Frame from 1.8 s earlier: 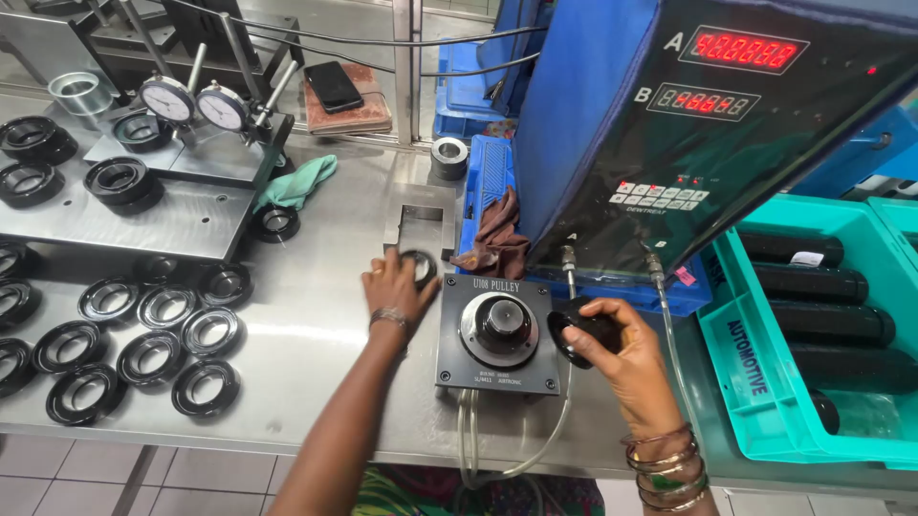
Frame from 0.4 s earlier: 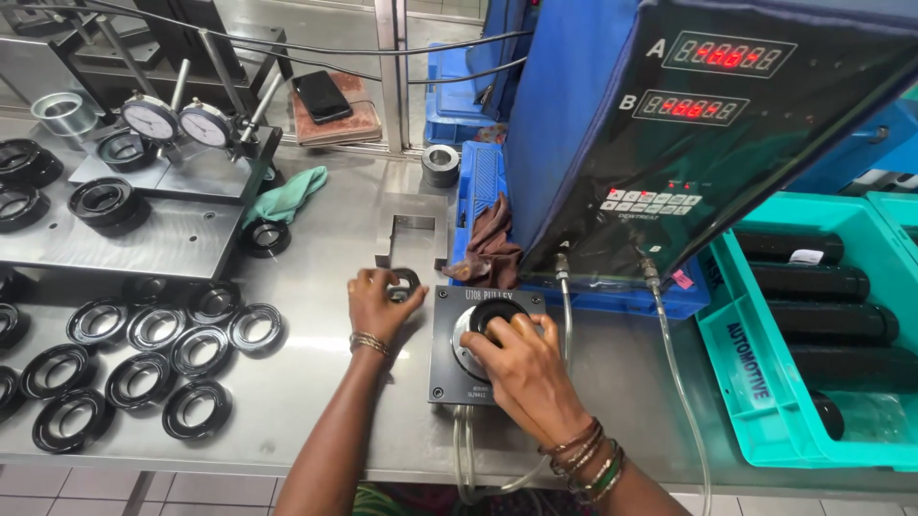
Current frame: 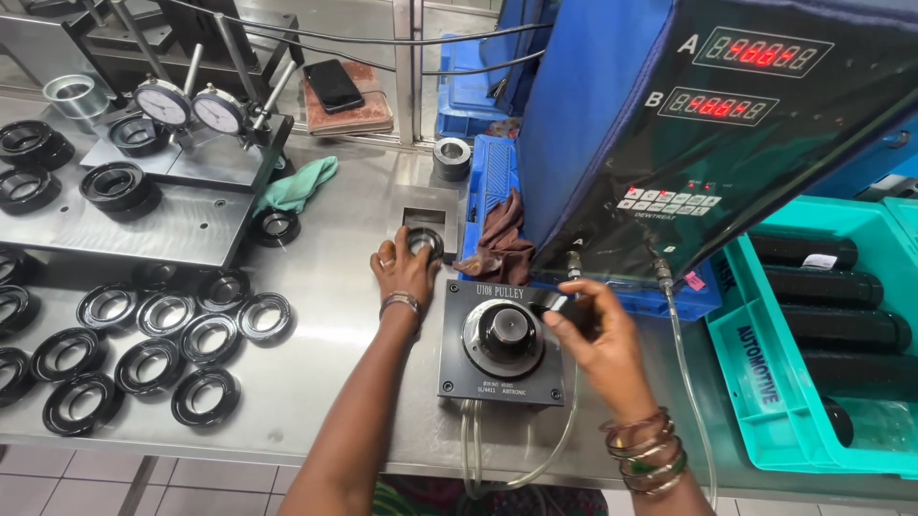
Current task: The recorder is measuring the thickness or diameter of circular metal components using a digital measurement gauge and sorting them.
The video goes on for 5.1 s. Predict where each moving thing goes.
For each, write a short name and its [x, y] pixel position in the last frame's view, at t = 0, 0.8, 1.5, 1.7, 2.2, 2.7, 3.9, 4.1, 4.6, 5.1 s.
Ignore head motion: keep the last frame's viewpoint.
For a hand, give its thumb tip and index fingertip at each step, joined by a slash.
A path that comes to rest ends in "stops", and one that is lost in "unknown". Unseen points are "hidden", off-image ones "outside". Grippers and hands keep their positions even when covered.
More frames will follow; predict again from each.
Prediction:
black metal pulley ring: [423, 244] [311, 326] [311, 326] [311, 326] [311, 326] [262, 367] [252, 367] stops
black metal pulley ring: [506, 328] [513, 338] [418, 280] [416, 277] [409, 282] [317, 316] [301, 318] stops
black metal pulley ring: [574, 312] [609, 328] [499, 334] [505, 333] [505, 333] [505, 333] [413, 281] [420, 251] [372, 322] [340, 345]
black metal pulley ring: hidden hidden hidden hidden hidden [850, 399] [496, 324] [497, 328] [498, 331] [515, 335]
black metal pulley ring: hidden hidden hidden hidden hidden [864, 398] [502, 313] [506, 310] [592, 332] [601, 339]
black metal pulley ring: hidden hidden hidden hidden hidden [879, 398] [505, 304] [511, 299] [603, 325] [615, 333]
left hand: [438, 267]/[427, 253] [536, 361]/[509, 301] [445, 289]/[418, 286] [440, 294]/[422, 283] [429, 304]/[409, 295] [366, 323]/[334, 310] [437, 304]/[419, 285] [436, 274]/[427, 257] [398, 336]/[372, 318] [532, 364]/[512, 297]
right hand: [546, 320]/[558, 294] [598, 323]/[622, 324] [482, 352]/[499, 322] [707, 306]/[734, 297] [809, 393]/[834, 410] [870, 373]/[864, 365] [481, 356]/[469, 335] [482, 350]/[478, 327] [592, 328]/[598, 311] [610, 328]/[611, 313]

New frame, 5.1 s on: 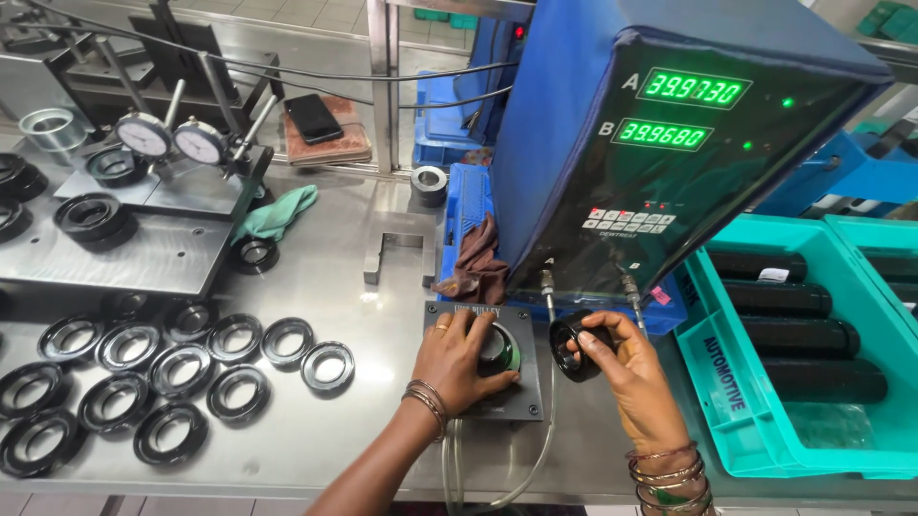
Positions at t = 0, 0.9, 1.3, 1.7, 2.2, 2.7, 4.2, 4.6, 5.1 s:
black metal pulley ring: [327, 368] [327, 368] [327, 368] [264, 349] [194, 365] [157, 356] hidden hidden hidden
black metal pulley ring: [495, 348] [401, 279] [384, 298] [323, 339] [265, 349] [233, 338] hidden hidden hidden
black metal pulley ring: [577, 348] [480, 345] [479, 347] [479, 347] [479, 347] [479, 347] [431, 269] [391, 308] [405, 272]
black metal pulley ring: [588, 341] [496, 336] [565, 333] [577, 334] [587, 332] [599, 333] [487, 338] [476, 349] [476, 349]
left hand: [513, 376]/[491, 312] [419, 301]/[406, 287] [398, 318]/[384, 302] [342, 358]/[318, 342] [294, 362]/[262, 352] [263, 353]/[233, 338] [465, 272]/[428, 253] [409, 323]/[394, 307] [421, 289]/[401, 283]
right hand: [583, 337]/[584, 323] [480, 359]/[478, 337] [560, 336]/[571, 310] [564, 340]/[577, 313] [576, 342]/[589, 313] [588, 341]/[601, 321] [476, 343]/[484, 313] [598, 324]/[612, 314] [744, 407]/[754, 415]

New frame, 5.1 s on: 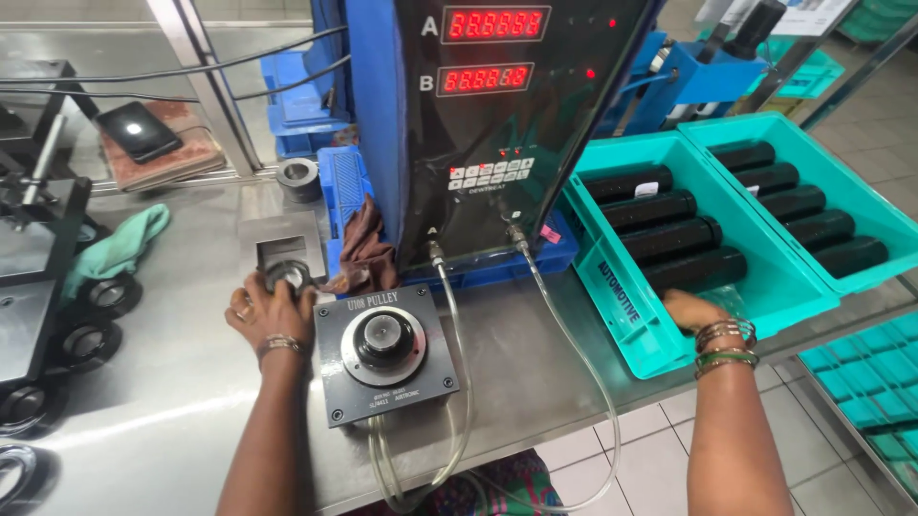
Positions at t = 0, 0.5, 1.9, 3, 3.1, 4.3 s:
black metal pulley ring: [287, 280] [41, 449] stops
black metal pulley ring: [383, 338] [383, 338] [286, 280] [31, 425] stops
black metal pulley ring: hidden [677, 259] [395, 337] [386, 338] [381, 330] [263, 340]
black metal pulley ring: hidden hidden hidden [676, 269] [635, 267] [372, 338]
black metal pulley ring: hidden hidden hidden [690, 267] [650, 263] [448, 314]
black metal pulley ring: hidden hidden hidden [705, 265] [666, 261] [458, 304]
left hand: [312, 291]/[289, 291] [391, 364]/[346, 324] [314, 302]/[301, 294] [413, 359]/[376, 311] [411, 346]/[370, 304] [294, 343]/[271, 337]
right hand: [640, 313]/[651, 317] [726, 243]/[706, 252] [644, 288]/[637, 265] [695, 256]/[696, 243] [657, 254]/[654, 234] [442, 308]/[445, 288]

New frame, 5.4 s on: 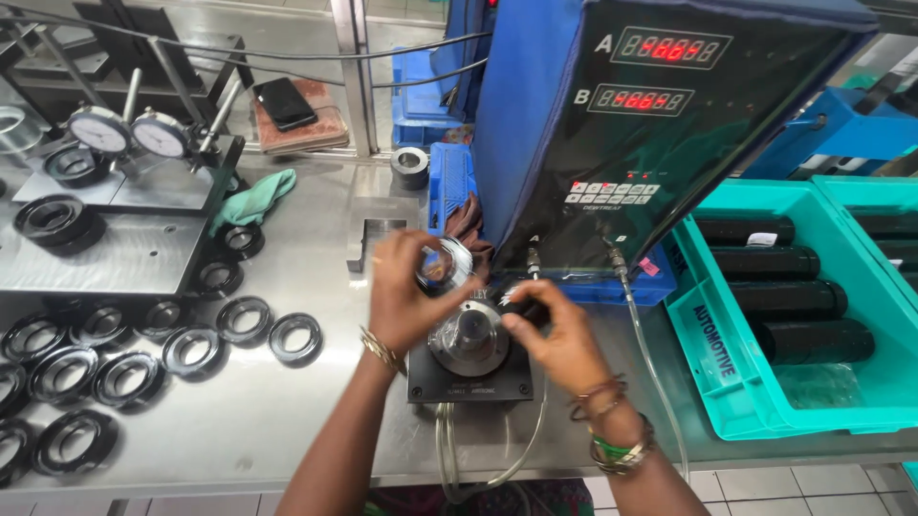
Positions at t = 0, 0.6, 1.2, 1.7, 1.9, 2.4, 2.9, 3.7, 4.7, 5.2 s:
black metal pulley ring: [296, 338] [296, 338] [259, 364] [170, 419] stops
black metal pulley ring: [442, 267] [382, 271] [314, 331] [242, 365] [242, 365] [242, 365] [242, 365] [242, 364] [223, 379] [223, 379]
black metal pulley ring: [519, 315] [464, 337] [470, 334] [471, 333] [475, 335] [468, 314] [380, 309] [308, 340] [268, 334] [268, 334]
black metal pulley ring: [531, 308] [495, 321] [601, 311] [581, 316] [599, 326] [534, 320] [472, 337] [472, 337] [453, 286] [378, 272]
left hand: [480, 287]/[442, 249] [401, 293]/[391, 278] [344, 341]/[308, 332] [503, 373]/[470, 309] [487, 369]/[486, 313] [495, 332]/[469, 286] [406, 323]/[387, 308] [335, 355]/[304, 352] [421, 296]/[435, 290] [397, 272]/[369, 269]
right hand: [507, 315]/[516, 297] [472, 337]/[475, 315] [631, 285]/[627, 294] [608, 292]/[605, 289] [607, 314]/[617, 301] [518, 316]/[533, 294] [484, 344]/[498, 316] [736, 349]/[734, 355] [437, 347]/[454, 313] [641, 254]/[644, 252]

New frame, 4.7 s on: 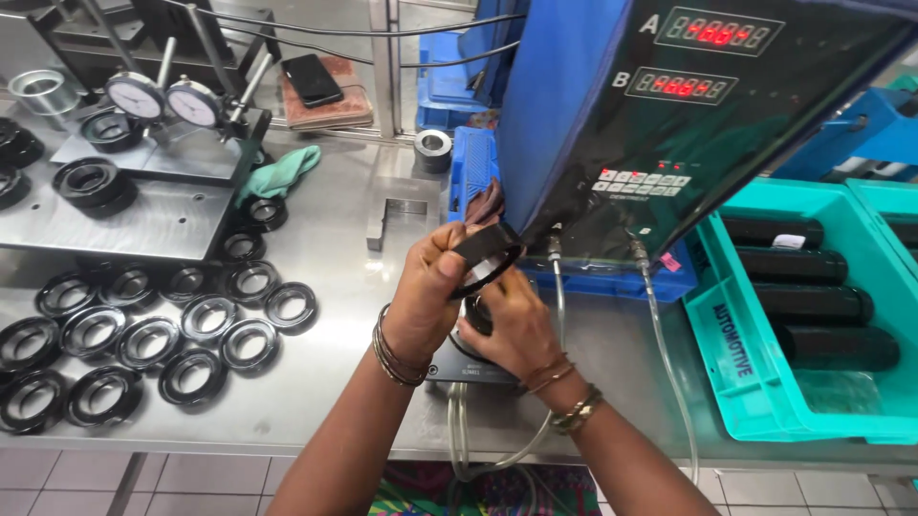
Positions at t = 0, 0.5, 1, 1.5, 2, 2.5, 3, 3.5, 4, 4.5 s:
black metal pulley ring: [290, 305] [290, 305] [290, 305] [290, 305] [290, 305] [290, 305] [290, 305] [290, 305] [290, 305] [256, 312]
black metal pulley ring: [485, 258] [403, 243] [404, 252] [406, 258] [319, 333] [294, 344] [294, 344] [294, 344] [294, 344] hidden
black metal pulley ring: [483, 312] [489, 305] [489, 305] [489, 305] [489, 305] [496, 311] [381, 251] [394, 247] [370, 278] [309, 317]
black metal pulley ring: hidden hidden hidden hidden hidden [676, 293] [495, 290] [477, 297] [479, 308] [479, 308]
short stack of black pulley rings: hidden hidden hidden hidden [859, 337] [702, 315] [512, 274] [493, 271] [576, 305] [625, 322]
left hand: [456, 263]/[467, 260] [424, 245]/[395, 241] [427, 268]/[413, 255] [428, 275]/[401, 265] [347, 348]/[306, 339] [523, 344]/[500, 286] [415, 251]/[375, 244] [410, 267]/[400, 251] [384, 299]/[364, 284] [337, 328]/[295, 324]
right hand: [460, 320]/[479, 288] [673, 242]/[676, 241] [840, 315]/[808, 316] [773, 325]/[777, 321] [829, 311]/[823, 313] [730, 290]/[747, 280] [486, 294]/[511, 260] [462, 323]/[457, 294] [566, 297]/[584, 285] [630, 311]/[647, 300]

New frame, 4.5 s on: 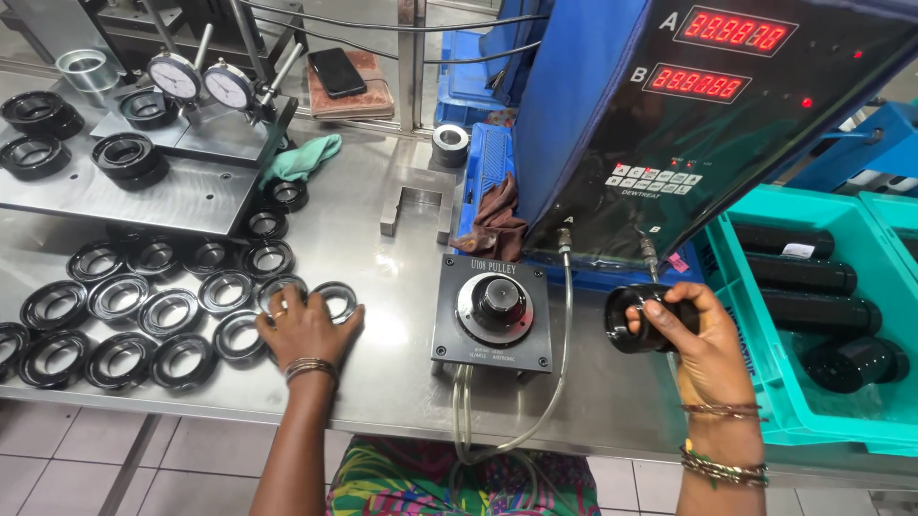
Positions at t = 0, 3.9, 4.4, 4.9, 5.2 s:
black metal pulley ring: [333, 302] [223, 292] [144, 277] [92, 273] [92, 273]
black metal pulley ring: [501, 302] [501, 302] [501, 302] [501, 302] [518, 313]
short stack of black pulley rings: [645, 318] hidden hidden [681, 299] [646, 333]
left hand: [361, 313]/[320, 307] [221, 288]/[194, 259] [138, 273]/[115, 247] [299, 260]/[294, 247] [543, 355]/[519, 283]

